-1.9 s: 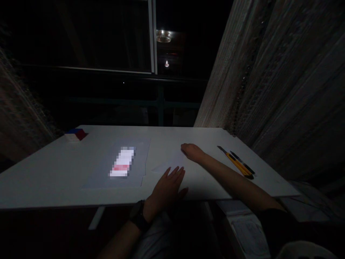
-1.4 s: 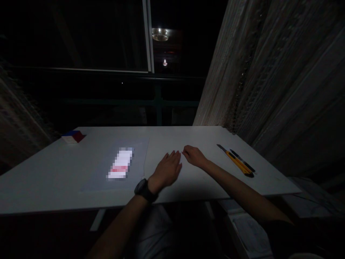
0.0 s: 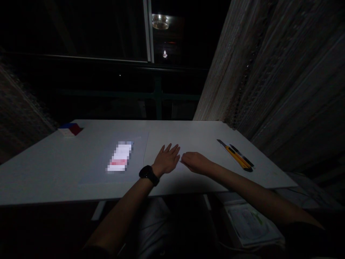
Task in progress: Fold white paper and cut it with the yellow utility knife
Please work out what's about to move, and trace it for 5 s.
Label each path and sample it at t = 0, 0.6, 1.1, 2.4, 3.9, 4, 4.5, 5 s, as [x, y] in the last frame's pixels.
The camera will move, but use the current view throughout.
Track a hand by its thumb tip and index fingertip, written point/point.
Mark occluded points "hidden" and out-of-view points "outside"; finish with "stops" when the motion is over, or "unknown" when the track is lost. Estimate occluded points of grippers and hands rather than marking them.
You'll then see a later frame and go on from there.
left hand: [179, 157]/[181, 149] [177, 150]/[175, 143] [171, 146]/[173, 143] [182, 159]/[185, 150] [180, 162]/[177, 149] [179, 164]/[176, 152] [165, 181]/[161, 166] [164, 185]/[164, 173]
right hand: [183, 162]/[183, 163] [185, 152]/[180, 147] [185, 145]/[181, 144] [188, 146]/[187, 145] [182, 158]/[178, 150] [182, 159]/[179, 150] [182, 157]/[178, 150] [172, 163]/[174, 162]

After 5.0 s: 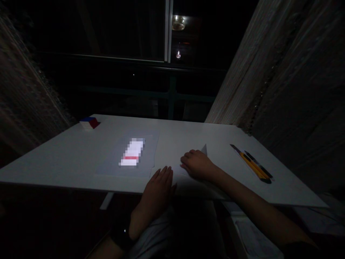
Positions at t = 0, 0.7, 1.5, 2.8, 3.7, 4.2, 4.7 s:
folded white paper: [191, 166] [197, 166] [193, 166] [189, 165] [190, 169] [197, 165] [197, 162]
left hand: [173, 185]/[173, 173] [172, 187]/[174, 176] [173, 187]/[174, 173] [173, 186]/[175, 173] [178, 188]/[183, 174] [177, 189]/[183, 175] [179, 190]/[185, 176]
right hand: [183, 164]/[184, 162] [185, 171]/[180, 163] [198, 160]/[197, 152] [180, 164]/[179, 164] [196, 163]/[194, 162] [187, 170]/[186, 169] [184, 178]/[178, 169]

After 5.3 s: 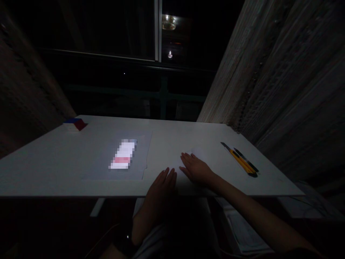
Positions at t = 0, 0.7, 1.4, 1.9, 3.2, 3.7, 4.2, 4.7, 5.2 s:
folded white paper: [189, 165] [188, 168] [193, 167] [194, 165] [187, 163] [189, 161] [188, 162] [185, 173] [197, 167]
left hand: [173, 189]/[177, 176] [172, 189]/[176, 176] [189, 170]/[187, 158] [190, 170]/[187, 158] [190, 173]/[188, 160] [190, 172]/[188, 159] [192, 171]/[188, 158] [168, 182]/[168, 170] [175, 193]/[176, 179]
right hand: [181, 169]/[180, 158] [187, 162]/[184, 153] [192, 157]/[188, 150] [187, 153]/[186, 151] [193, 166]/[189, 162] [196, 164]/[192, 154] [186, 163]/[187, 163] [195, 168]/[193, 168] [182, 183]/[173, 174]

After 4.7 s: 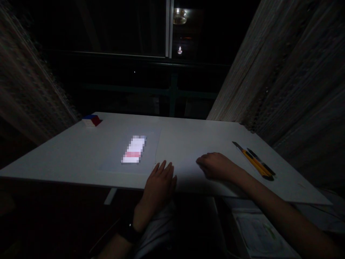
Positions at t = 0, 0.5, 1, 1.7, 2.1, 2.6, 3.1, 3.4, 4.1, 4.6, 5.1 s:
folded white paper: [193, 170] [205, 165] [201, 164] [203, 158] [198, 164] [198, 167] [202, 162] [201, 162] [203, 160] [200, 165] [202, 167]
left hand: [176, 178]/[176, 166] [183, 189]/[184, 176] [185, 195]/[189, 181] [181, 193]/[186, 180] [180, 193]/[186, 180] [181, 190]/[185, 180] [181, 191]/[186, 180] [184, 186]/[186, 178] [193, 168]/[192, 158] [192, 171]/[193, 162] [192, 172]/[192, 162]
right hand: [203, 166]/[202, 166] [189, 180]/[181, 171] [192, 187]/[181, 177] [192, 171]/[188, 161] [195, 167]/[190, 156] [198, 164]/[191, 155] [192, 175]/[187, 162] [194, 170]/[189, 157] [197, 168]/[190, 156] [199, 163]/[192, 154] [203, 157]/[195, 148]

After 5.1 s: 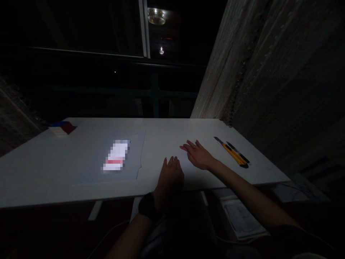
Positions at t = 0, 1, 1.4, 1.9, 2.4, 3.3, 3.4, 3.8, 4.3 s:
folded white paper: [189, 165] [186, 164] [187, 164] [188, 165] [189, 165] [190, 162] [190, 161] [191, 160] [192, 156]
left hand: [179, 171]/[179, 162] [180, 171]/[180, 162] [180, 170]/[180, 161] [180, 170]/[179, 162] [179, 171]/[179, 162] [188, 167]/[183, 156] stops
right hand: [189, 155]/[181, 147] [185, 165]/[177, 156] [185, 161]/[179, 152] [186, 156]/[179, 149] [187, 153]/[181, 145] [180, 150]/[182, 150] [180, 148]/[182, 149] [182, 143]/[183, 145] [196, 139]/[197, 138]

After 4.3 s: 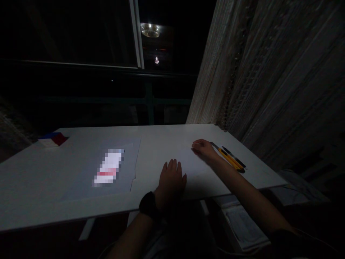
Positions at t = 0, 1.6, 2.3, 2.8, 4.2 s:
folded white paper: [188, 163] [183, 164] [178, 167] [180, 168] [173, 162]
left hand: [185, 175]/[181, 164] [176, 152]/[178, 153] [180, 157]/[180, 159] [181, 157]/[178, 165] [175, 152]/[173, 156]
right hand: [192, 145]/[193, 144] [181, 152]/[180, 155] [179, 154]/[177, 153] [180, 151]/[181, 155] [180, 155]/[183, 161]

